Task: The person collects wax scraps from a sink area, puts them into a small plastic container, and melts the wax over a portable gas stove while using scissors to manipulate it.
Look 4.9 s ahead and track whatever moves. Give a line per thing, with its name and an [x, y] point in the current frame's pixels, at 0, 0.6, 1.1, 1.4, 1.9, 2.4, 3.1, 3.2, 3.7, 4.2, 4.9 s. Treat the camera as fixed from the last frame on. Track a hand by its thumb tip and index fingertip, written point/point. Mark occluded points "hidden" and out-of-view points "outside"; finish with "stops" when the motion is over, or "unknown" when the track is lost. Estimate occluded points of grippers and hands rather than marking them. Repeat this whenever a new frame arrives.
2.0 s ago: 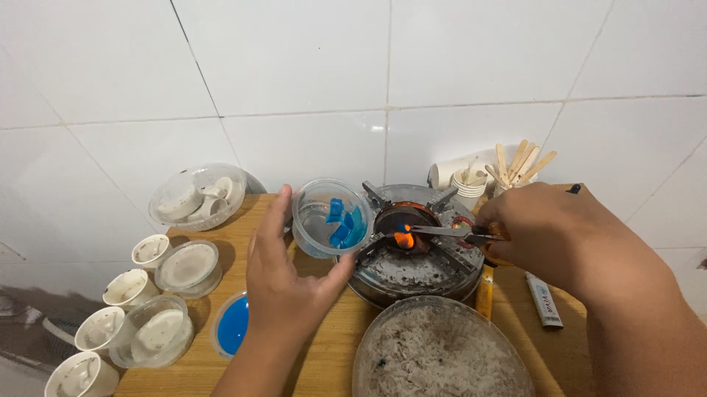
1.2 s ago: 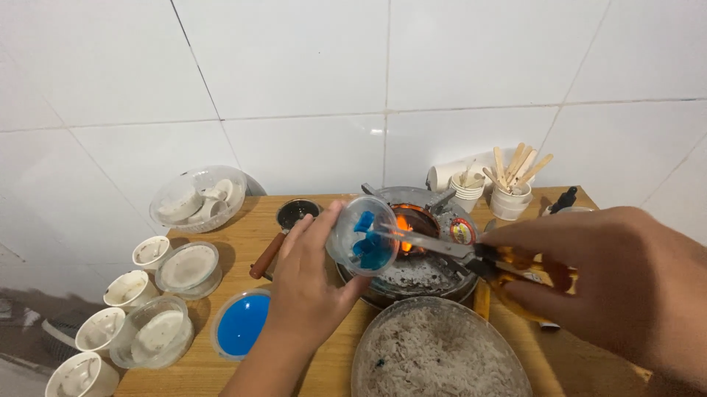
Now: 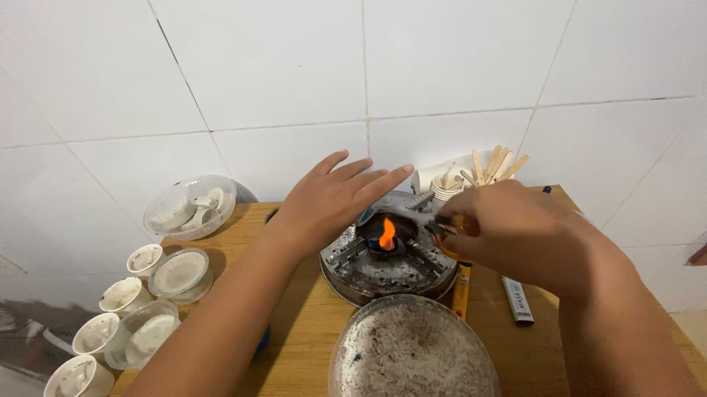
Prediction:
clear plastic cup with blue wax scraps: [373, 210] [371, 206] [369, 206] [365, 201] [360, 174] [354, 149] [376, 187] [375, 186] [376, 183] [381, 186] [387, 183]
orange-handled scissors: [436, 225] [435, 211] [436, 207] [441, 202] [445, 218] [481, 209] [430, 203] [433, 202] [443, 201] [450, 208] [451, 210]
left hand: [345, 196]/[404, 172] [353, 183]/[410, 186] [357, 177]/[418, 180] [364, 179]/[408, 179] [325, 165]/[389, 146] [337, 175]/[371, 92] [348, 175]/[397, 156] [341, 170]/[391, 159] [338, 175]/[377, 155] [353, 177]/[380, 165] [373, 170]/[406, 169]
right hand: [452, 240]/[459, 252] [451, 222]/[443, 222] [466, 214]/[461, 218] [463, 217]/[447, 206] [467, 234]/[467, 247] [512, 233]/[484, 222] [450, 224]/[449, 226] [456, 220]/[450, 228] [459, 217]/[435, 195] [468, 222]/[441, 203] [465, 224]/[441, 208]

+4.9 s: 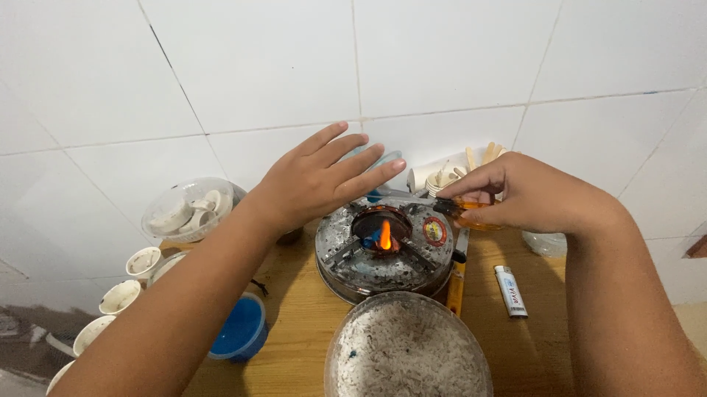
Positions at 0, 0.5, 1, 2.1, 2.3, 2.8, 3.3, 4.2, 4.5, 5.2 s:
clear plastic cup with blue wax scraps: [381, 180] [370, 182] [379, 196] [396, 198] [393, 195] [388, 188] [386, 190] [341, 161] [311, 133] [324, 136]
orange-handled scissors: [445, 205] [454, 194] [443, 203] [441, 216] [447, 213] [434, 206] [437, 209] [462, 208] [481, 178] [478, 186]
left hand: [367, 167]/[399, 165] [356, 161]/[394, 157] [374, 162]/[410, 165] [373, 170]/[422, 180] [362, 165]/[416, 170] [360, 162]/[415, 151] [369, 157]/[418, 157] [341, 193]/[333, 111] [326, 155]/[263, 90] [281, 113]/[316, 106]
right hand: [459, 218]/[436, 203] [475, 208]/[449, 189] [455, 217]/[436, 216] [453, 227]/[456, 243] [454, 229]/[448, 239] [458, 223]/[472, 233] [465, 221]/[481, 227] [491, 222]/[462, 222] [508, 206]/[484, 160] [510, 215]/[487, 178]

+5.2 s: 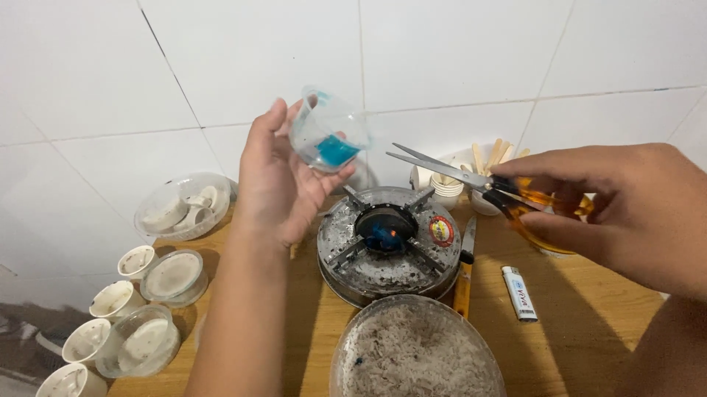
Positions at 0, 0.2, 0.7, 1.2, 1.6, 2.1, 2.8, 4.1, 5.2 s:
clear plastic cup with blue wax scraps: [329, 131] [336, 140] [342, 152] [336, 167] [351, 179] [339, 176] [303, 229] [321, 242] [365, 273]
orange-handled scissors: [492, 186] [491, 184] [449, 203] [453, 246] [443, 266] [463, 246] [548, 263] [481, 294] [481, 294]
yellow-handled knife: [465, 270] [465, 270] [465, 270] [465, 270] [465, 270] [465, 270] [465, 270] [518, 256] [517, 219]
left hand: [283, 107]/[320, 100] [308, 108]/[330, 109] [317, 135]/[335, 110] [304, 137]/[331, 105] [312, 139]/[345, 119] [301, 136]/[330, 116] [253, 216]/[298, 189] [279, 247]/[310, 210] [345, 311]/[350, 225]
right hand: [525, 217]/[500, 178] [519, 222]/[500, 173] [464, 224]/[444, 201] [479, 268]/[448, 237] [476, 291]/[439, 255] [495, 268]/[465, 233] [553, 279]/[547, 262] [541, 265]/[517, 267] [600, 191]/[611, 218]

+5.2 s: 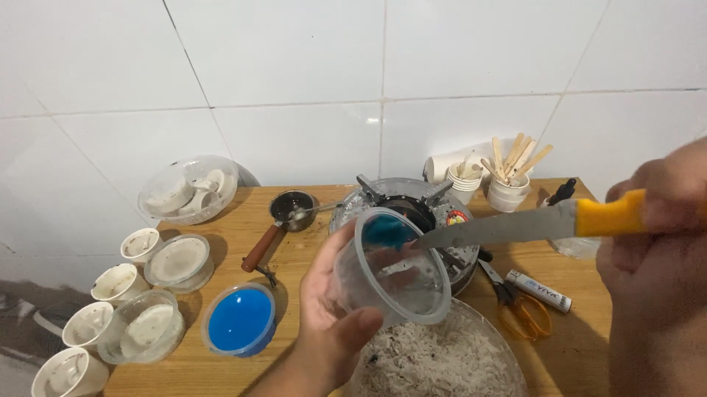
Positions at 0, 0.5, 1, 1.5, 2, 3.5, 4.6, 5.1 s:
clear plastic cup with blue wax scraps: [390, 268] [398, 272] [390, 264] [392, 262] [387, 260] [361, 265] [356, 259] [355, 257]
yellow-handled knife: [569, 218] [571, 215] [602, 240] [578, 261] [557, 240] [492, 250] [497, 238] [500, 234]
left hand: [373, 309]/[372, 217] [375, 312]/[381, 220] [355, 297]/[377, 224] [365, 297]/[382, 218] [335, 268]/[382, 233] [331, 237]/[379, 229] [330, 239]/[367, 225] [330, 239]/[364, 223]
right hand: [649, 191]/[658, 221] [643, 221]/[660, 210] [637, 255]/[660, 253] [613, 246]/[660, 296] [592, 217]/[641, 270] [619, 231]/[555, 249] [651, 207]/[563, 239] [604, 169]/[548, 227]

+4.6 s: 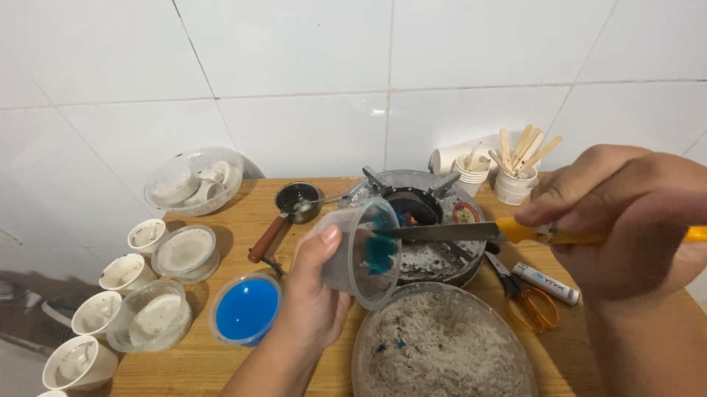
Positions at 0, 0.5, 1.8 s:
yellow-handled knife: [508, 230] [506, 226] [523, 234]
left hand: [334, 231]/[371, 218] [334, 232]/[369, 216] [342, 247]/[357, 205]
right hand: [670, 199]/[574, 233] [620, 160]/[558, 220] [567, 178]/[617, 188]

